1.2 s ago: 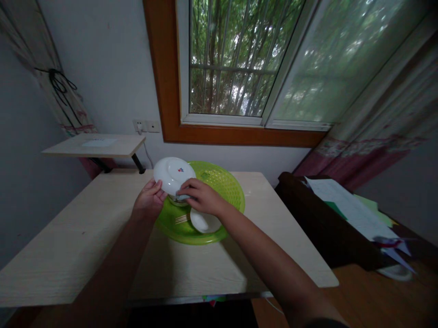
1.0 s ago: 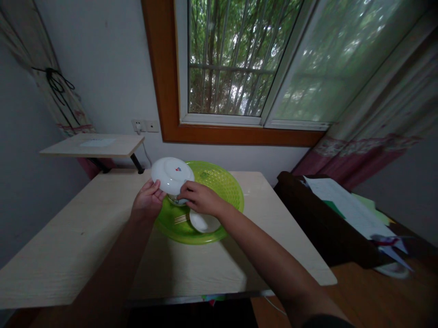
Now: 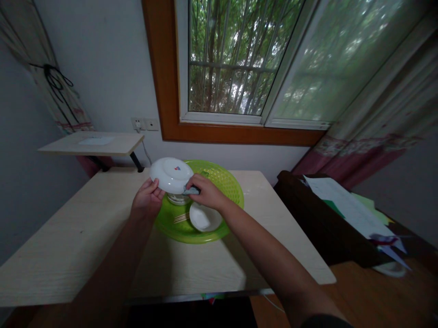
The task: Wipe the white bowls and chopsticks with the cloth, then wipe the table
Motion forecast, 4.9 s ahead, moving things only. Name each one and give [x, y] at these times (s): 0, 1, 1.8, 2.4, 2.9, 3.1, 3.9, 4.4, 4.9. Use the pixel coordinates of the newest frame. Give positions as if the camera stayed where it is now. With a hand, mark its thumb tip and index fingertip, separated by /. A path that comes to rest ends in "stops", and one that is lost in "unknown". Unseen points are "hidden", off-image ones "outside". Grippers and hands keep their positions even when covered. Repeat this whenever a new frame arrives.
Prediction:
white patterned shallow plate: [172, 176] [173, 177] [172, 177] [173, 178] [187, 189] [187, 187] [179, 181] [182, 181] [188, 191]
grey wiping cloth: [192, 191] [190, 193] [191, 192] [191, 194] [193, 186] [198, 181] [196, 188] [183, 194] [187, 183]
left hand: [159, 180]/[157, 171] [160, 181]/[158, 171] [160, 181]/[157, 170] [163, 182]/[162, 173] [176, 188]/[177, 181] [175, 187]/[177, 181] [167, 183]/[167, 174] [174, 185]/[175, 177] [181, 190]/[184, 183]
right hand: [191, 195]/[188, 191] [188, 196]/[188, 194] [185, 196]/[189, 192] [186, 190]/[190, 184] [194, 179]/[189, 176] [201, 173]/[200, 171] [201, 182]/[202, 183] [188, 189]/[182, 187] [190, 180]/[182, 174]

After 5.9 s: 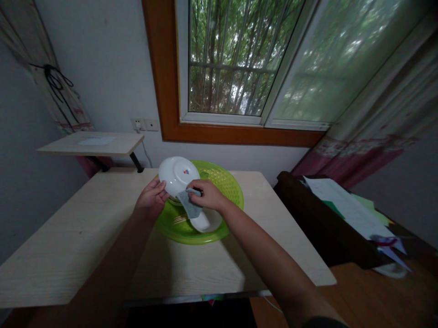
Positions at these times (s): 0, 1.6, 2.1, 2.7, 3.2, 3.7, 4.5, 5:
white patterned shallow plate: [179, 179] [189, 187] [187, 180] [188, 181] [187, 182] [183, 181] [188, 183] [181, 175]
grey wiping cloth: [190, 201] [200, 174] [203, 170] [184, 187] [199, 177] [175, 183] [208, 176] [196, 192]
left hand: [167, 182]/[166, 173] [178, 189]/[180, 182] [178, 189]/[179, 181] [183, 193]/[186, 184] [181, 189]/[180, 181] [172, 185]/[172, 175] [174, 184]/[175, 177] [167, 179]/[165, 170]
right hand: [190, 195]/[188, 196] [206, 171]/[203, 166] [212, 168]/[210, 164] [191, 183]/[182, 179] [206, 174]/[202, 170] [183, 194]/[171, 184] [208, 172]/[204, 168] [197, 191]/[194, 185]

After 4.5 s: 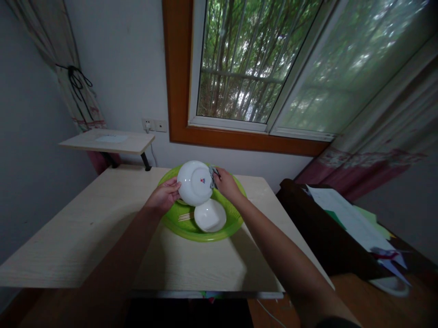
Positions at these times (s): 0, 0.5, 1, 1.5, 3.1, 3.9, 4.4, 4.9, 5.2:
white patterned shallow plate: [195, 183] [189, 175] [193, 180] [205, 182] [196, 184] [195, 189] [195, 187] [194, 184] [197, 188]
grey wiping cloth: [214, 178] [203, 193] [202, 186] [227, 180] [213, 177] [192, 183] [200, 175] [188, 192] [183, 191]
left hand: [183, 184]/[184, 177] [176, 178]/[174, 169] [185, 182]/[186, 176] [196, 194]/[201, 187] [184, 174]/[187, 176] [186, 175]/[190, 178] [186, 173]/[190, 175] [182, 172]/[186, 173] [185, 174]/[189, 177]
right hand: [214, 175]/[210, 170] [203, 192]/[201, 186] [206, 184]/[201, 179] [229, 172]/[227, 173] [211, 175]/[215, 170] [194, 191]/[190, 187] [202, 184]/[201, 180] [195, 196]/[191, 196] [189, 198]/[180, 191]

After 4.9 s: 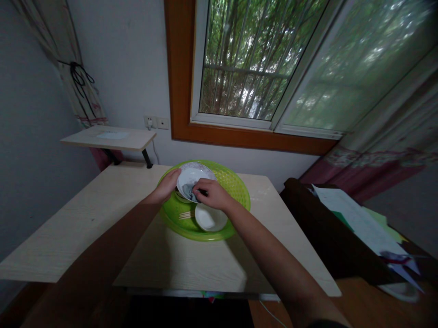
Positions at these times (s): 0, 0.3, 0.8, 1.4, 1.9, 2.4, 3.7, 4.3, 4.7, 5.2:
grey wiping cloth: [190, 190] [184, 188] [200, 177] [186, 188] [192, 180] [204, 189] [204, 187] [188, 190] [191, 185] [197, 175]
right hand: [196, 194]/[192, 194] [190, 196]/[181, 189] [201, 182]/[205, 182] [195, 193]/[189, 195] [193, 187]/[191, 180] [204, 182]/[208, 187] [203, 190]/[206, 189] [190, 198]/[184, 192] [190, 194]/[186, 182] [201, 180]/[206, 182]

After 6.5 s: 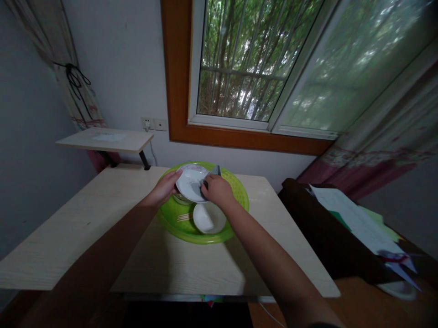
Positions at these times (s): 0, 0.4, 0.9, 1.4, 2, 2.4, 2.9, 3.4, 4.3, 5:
grey wiping cloth: [209, 180] [199, 190] [187, 181] [206, 174] [205, 187] [189, 193] [195, 178] [194, 186] [193, 176] [190, 189]
right hand: [202, 185]/[204, 184] [195, 196]/[196, 196] [193, 198]/[181, 188] [204, 185]/[202, 177] [203, 191]/[205, 190] [193, 198]/[190, 196] [197, 188]/[195, 176] [200, 191]/[202, 188] [198, 183]/[196, 177] [192, 195]/[187, 197]

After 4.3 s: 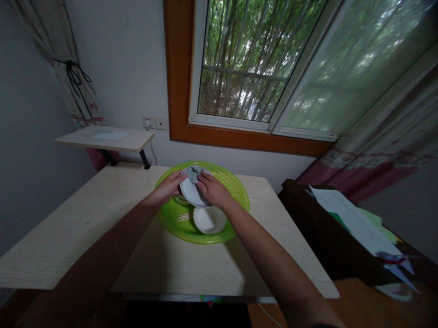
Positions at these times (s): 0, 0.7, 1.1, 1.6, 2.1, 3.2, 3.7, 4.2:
white patterned shallow plate: [198, 186] [195, 180] [194, 182] [190, 176] [182, 166] [184, 168] stops
grey wiping cloth: [194, 176] [191, 189] [199, 186] [216, 176] [186, 203] [181, 218] stops
stack of small white dishes: [182, 197] [182, 197] [182, 197] [182, 197] [182, 197] [182, 197] [192, 192] hidden
left hand: [189, 175]/[191, 175] [185, 173]/[186, 170] [186, 175]/[187, 171] [179, 171]/[179, 167] [169, 164]/[168, 161] [172, 167]/[171, 163] stops
right hand: [198, 183]/[196, 176] [192, 194]/[188, 197] [206, 178]/[205, 180] [228, 168]/[226, 169] [195, 194]/[193, 194] [196, 191]/[201, 196] [203, 192]/[202, 194] unknown

